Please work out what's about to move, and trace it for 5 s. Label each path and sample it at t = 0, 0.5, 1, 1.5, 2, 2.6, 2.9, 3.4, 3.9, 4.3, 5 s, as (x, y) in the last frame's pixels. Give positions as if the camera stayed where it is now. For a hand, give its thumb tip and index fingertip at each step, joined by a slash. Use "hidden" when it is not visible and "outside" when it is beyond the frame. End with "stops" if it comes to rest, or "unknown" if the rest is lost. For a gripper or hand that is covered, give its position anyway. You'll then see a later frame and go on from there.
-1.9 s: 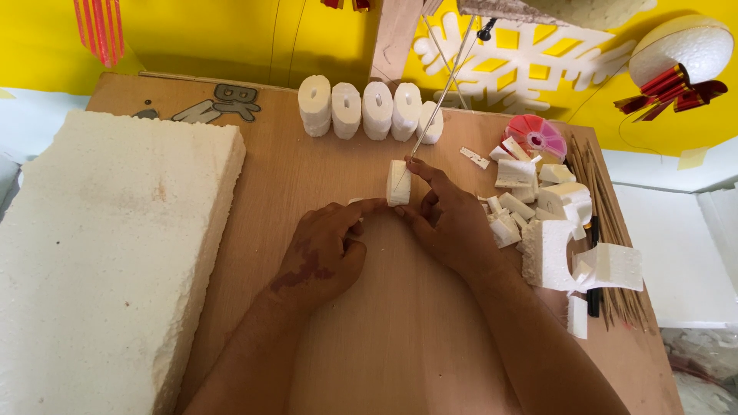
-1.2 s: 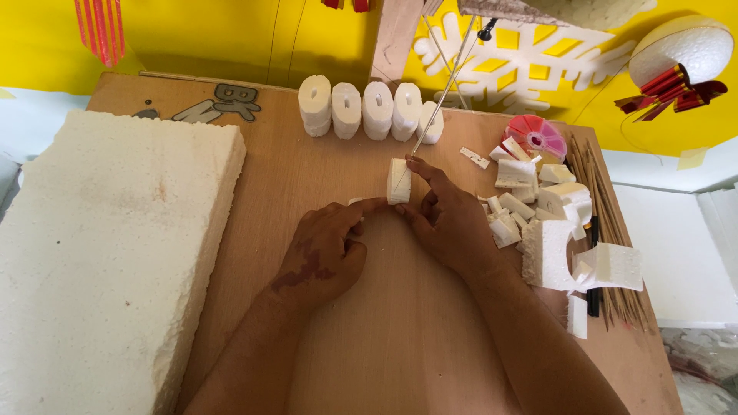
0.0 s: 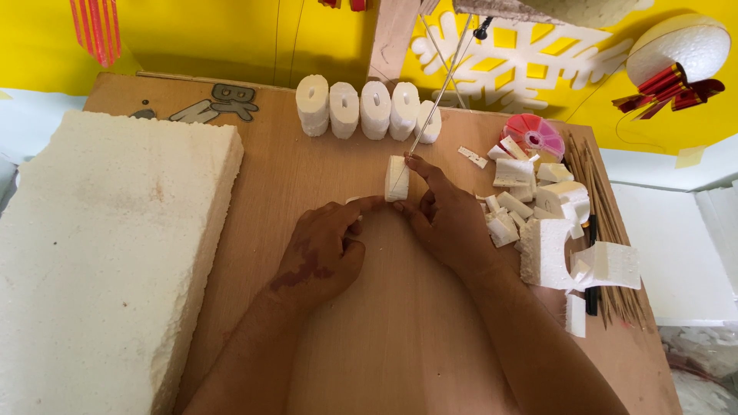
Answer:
thick oval foam ring: (397, 179) (397, 177) (397, 176) (397, 176) (397, 176) (398, 175) (399, 173) (408, 170) (435, 190) (424, 235) (392, 249)
left hand: (350, 242)/(379, 206) (349, 241)/(378, 204) (349, 242)/(378, 205) (349, 240)/(378, 203) (348, 241)/(378, 204) (349, 241)/(378, 203) (348, 242)/(379, 204) (347, 242)/(378, 202) (346, 240)/(371, 202) (396, 270)/(393, 231) (376, 264)/(391, 230)
right hand: (403, 203)/(412, 160) (403, 203)/(413, 159) (403, 202)/(412, 160) (404, 201)/(412, 160) (403, 200)/(413, 158) (404, 201)/(413, 158) (405, 199)/(414, 157) (409, 195)/(421, 153) (451, 193)/(436, 176) (451, 211)/(412, 219) (423, 193)/(415, 165)

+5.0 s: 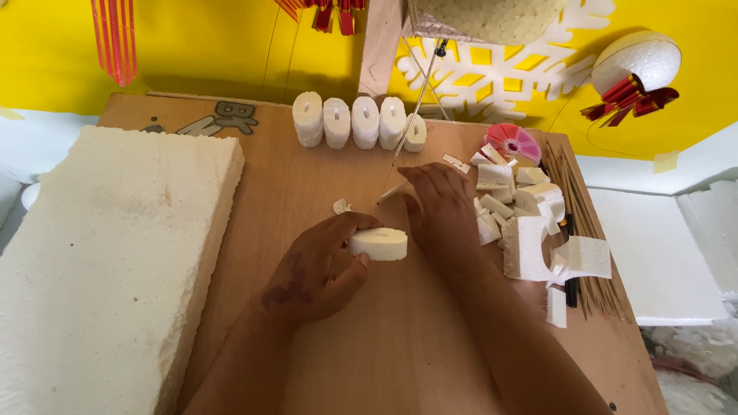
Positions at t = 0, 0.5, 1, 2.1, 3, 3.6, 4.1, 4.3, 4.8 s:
thick oval foam ring: (379, 243) (388, 238) (390, 237) (400, 240) (423, 115) (416, 120) stops
thin oval foam slice: (393, 191) (452, 160) (445, 158) (445, 158) (445, 158) (445, 158) (441, 155) (457, 151) (563, 163)
left hand: (365, 256)/(378, 226) (375, 262)/(386, 223) (372, 259)/(392, 222) (377, 252)/(387, 215) (344, 222)/(345, 201) stops
right hand: (409, 196)/(401, 169) (461, 173)/(466, 160) (416, 245)/(407, 221) (412, 266)/(413, 211) (418, 129)/(440, 118) (445, 119)/(448, 116) (454, 165)/(443, 148) (479, 158)/(465, 140) (574, 166)/(574, 152)

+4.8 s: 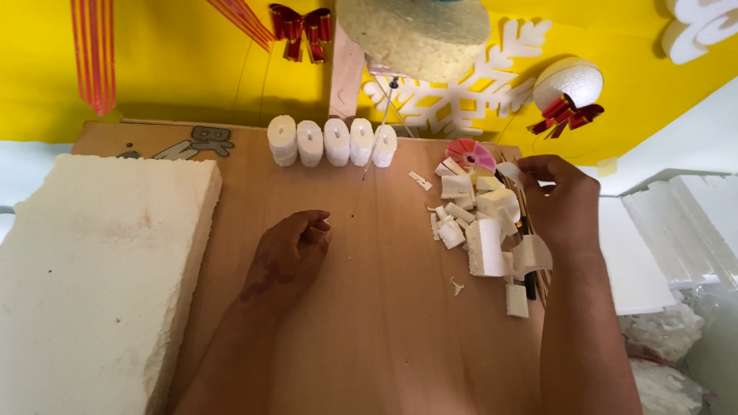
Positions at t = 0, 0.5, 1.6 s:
thin oval foam slice: (510, 173) (489, 183) (486, 189)
small flat foam strip: (420, 181) (420, 181) (482, 159)
right hand: (522, 175)/(521, 164) (508, 187)/(497, 169) (499, 172)/(492, 156)

